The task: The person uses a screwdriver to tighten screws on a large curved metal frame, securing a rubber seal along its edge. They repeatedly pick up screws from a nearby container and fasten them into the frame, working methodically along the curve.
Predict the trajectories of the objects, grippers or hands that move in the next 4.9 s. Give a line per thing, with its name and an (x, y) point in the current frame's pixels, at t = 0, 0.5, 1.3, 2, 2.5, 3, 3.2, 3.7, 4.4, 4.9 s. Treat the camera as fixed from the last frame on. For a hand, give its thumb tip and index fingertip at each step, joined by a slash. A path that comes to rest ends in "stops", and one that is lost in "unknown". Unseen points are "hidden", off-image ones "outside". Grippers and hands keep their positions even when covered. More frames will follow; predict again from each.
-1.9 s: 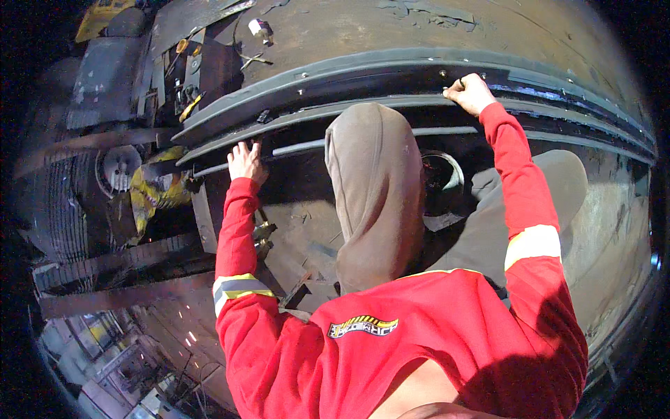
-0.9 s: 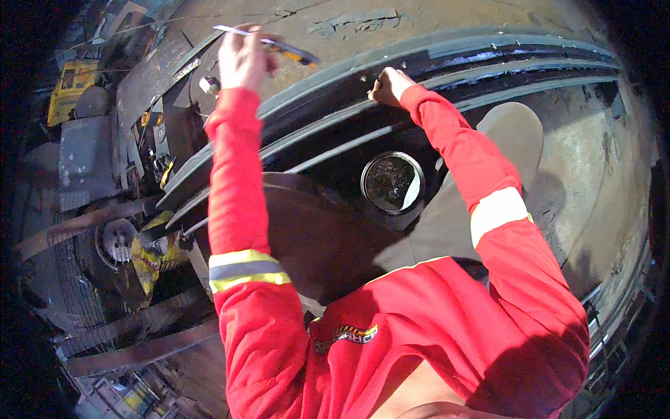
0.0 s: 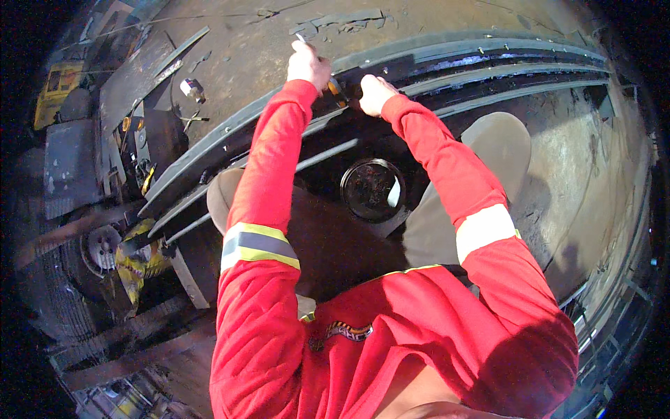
yellow and black screwdriver: (330, 82) (317, 50) (327, 66) (333, 69) (332, 68) (325, 57) (340, 76) (334, 71) (343, 83) (340, 80)
left hand: (317, 55)/(302, 47) (312, 32)/(292, 30) (324, 43)/(307, 39) (324, 37)/(319, 36) (301, 21)/(318, 28) outside/(306, 21) (310, 11)/(324, 32) (298, 6)/(314, 27) (312, 16)/(325, 37) (299, 12)/(311, 35)
right hand: (362, 96)/(364, 88) (363, 95)/(362, 88) (364, 96)/(364, 89) (366, 96)/(366, 90) (359, 110)/(364, 98) (354, 115)/(358, 105) (362, 113)/(366, 104) stops

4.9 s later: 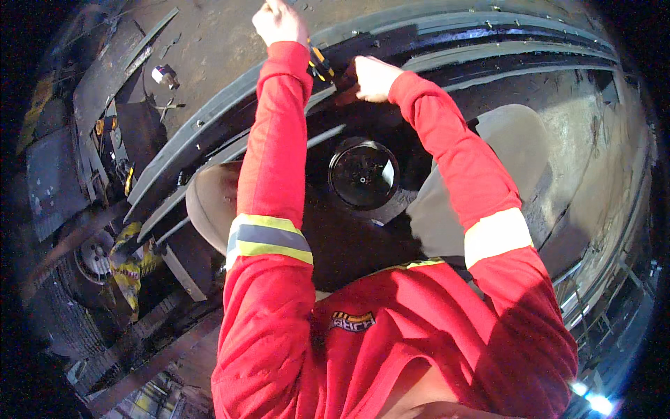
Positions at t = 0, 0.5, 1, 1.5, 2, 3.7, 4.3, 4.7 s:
yellow and black screwdriver: (317, 61) (299, 46) (294, 27) (300, 37) (315, 69) (316, 70) (324, 67) (327, 66)
left hand: outside/(279, 12) outside/(257, 1) outside outside outside outside outside/(298, 16) outside/(299, 12)
right hand: (346, 97)/(348, 82) (336, 104)/(341, 89) (340, 106)/(347, 89) (338, 104)/(342, 89) (341, 101)/(344, 86) (341, 102)/(346, 87) (368, 84)/(368, 83) (365, 89)/(364, 84)

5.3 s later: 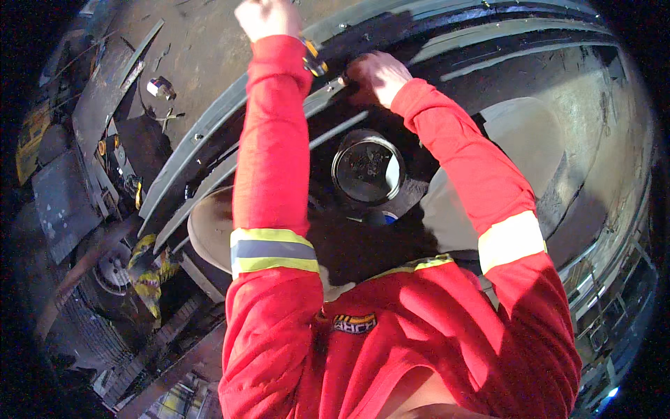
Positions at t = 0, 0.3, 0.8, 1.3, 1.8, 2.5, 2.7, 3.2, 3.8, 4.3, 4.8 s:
yellow and black screwdriver: (311, 56) (315, 59) (143, 52) hidden hidden (181, 190) (189, 194) (199, 187) (170, 229) (208, 190) hidden
thin flat metal strip: (314, 98) (314, 98) (314, 98) (314, 98) (314, 98) (248, 140) (248, 145) (239, 151) (238, 152) (237, 152) (233, 153)
left hand: outside/(278, 8) outside/(265, 5) (162, 40)/(159, 73) (205, 176)/(201, 163) (214, 167)/(212, 159) (190, 198)/(196, 189) (194, 198)/(200, 187) (203, 199)/(211, 174) (211, 200)/(214, 179) (210, 197)/(212, 174) (208, 195)/(212, 172)
right hand: (355, 93)/(349, 81) (354, 89)/(347, 78) (352, 97)/(341, 81) (345, 97)/(337, 72) (254, 122)/(254, 118) (258, 131)/(275, 121) (255, 136)/(274, 125) (254, 140)/(273, 129) (253, 142)/(266, 134) (248, 142)/(248, 136) (243, 135)/(236, 129)

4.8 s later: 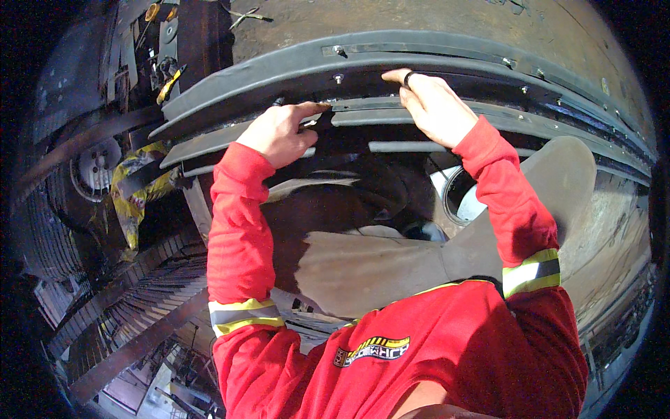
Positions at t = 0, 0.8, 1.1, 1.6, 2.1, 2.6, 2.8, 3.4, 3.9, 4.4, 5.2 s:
thin flat metal strip: (377, 103) (361, 96) (364, 92) (400, 74) (396, 79) (402, 88) (405, 86) (418, 63) (403, 80) (424, 102) (393, 77)
left hand: (309, 133)/(323, 107) (301, 126)/(311, 105) (330, 109)/(319, 97) (327, 96)/(309, 88) (331, 113)/(300, 110) (370, 154)/(333, 150) (368, 145)/(331, 143) (374, 82)/(331, 68) (353, 123)/(322, 113) (444, 214)/(404, 202) (285, 108)/(300, 120)
right hand: (406, 91)/(392, 78) (366, 90)/(363, 84) (407, 91)/(398, 79) (573, 94)/(561, 91) (587, 154)/(582, 139) (562, 138)/(555, 135) (539, 121)/(534, 113) (512, 104)/(505, 96) (505, 102)/(503, 95) (503, 101)/(501, 95) (509, 96)/(512, 93)

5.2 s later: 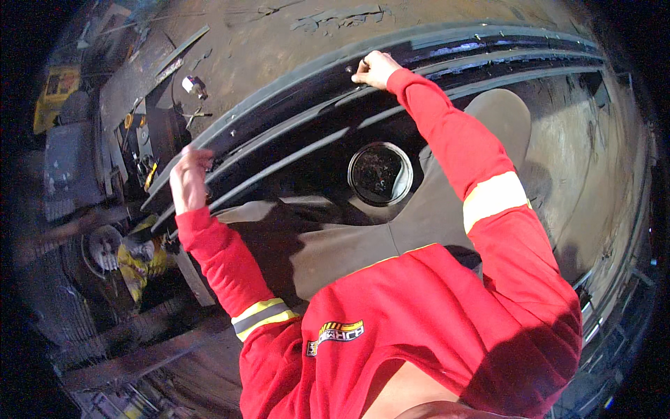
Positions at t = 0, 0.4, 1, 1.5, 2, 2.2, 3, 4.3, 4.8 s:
yellow and black screwdriver: hidden (219, 188) (337, 142) (334, 117) (358, 145) (344, 132) (349, 129) (336, 117) (335, 119)
thin flat metal strip: (291, 120) (308, 113) stops
left hand: (192, 148)/(208, 157) (153, 178)/(189, 166) (321, 162)/(310, 159) (321, 127)/(305, 135) (339, 149)/(319, 156) (327, 143)/(311, 150) (336, 140)/(311, 143) (323, 122)/(304, 142) (325, 131)/(303, 146)
right hand: (356, 82)/(361, 79) (325, 165)/(315, 184) (344, 129)/(336, 139) (341, 159)/(332, 166) (335, 164)/(325, 173) (331, 166)/(323, 178) (319, 189)/(316, 192) (312, 196)/(312, 190) (314, 196)/(316, 194)

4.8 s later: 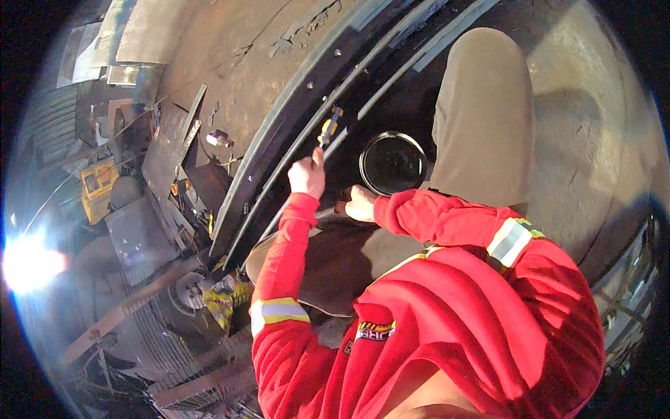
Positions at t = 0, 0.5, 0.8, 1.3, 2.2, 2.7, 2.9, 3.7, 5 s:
yellow and black screwdriver: (328, 132) (328, 130) (337, 136) (319, 140) (287, 167) (278, 162) (277, 163) (280, 158) (272, 154)
left hand: (321, 148)/(312, 167) (323, 143)/(319, 166) (335, 155)/(328, 166) (315, 154)/(310, 151) (272, 159)/(272, 161) (262, 156)/(265, 155) (261, 155)/(264, 155) (265, 148)/(267, 149) (271, 153)/(266, 151)
right hand: (338, 207)/(343, 202) (324, 87)/(333, 84) (325, 96)/(334, 87) (327, 95)/(337, 89) (326, 95)/(334, 85) (330, 96)/(334, 84) (331, 98)/(334, 88) (327, 100)/(334, 88) (326, 95)/(332, 84)

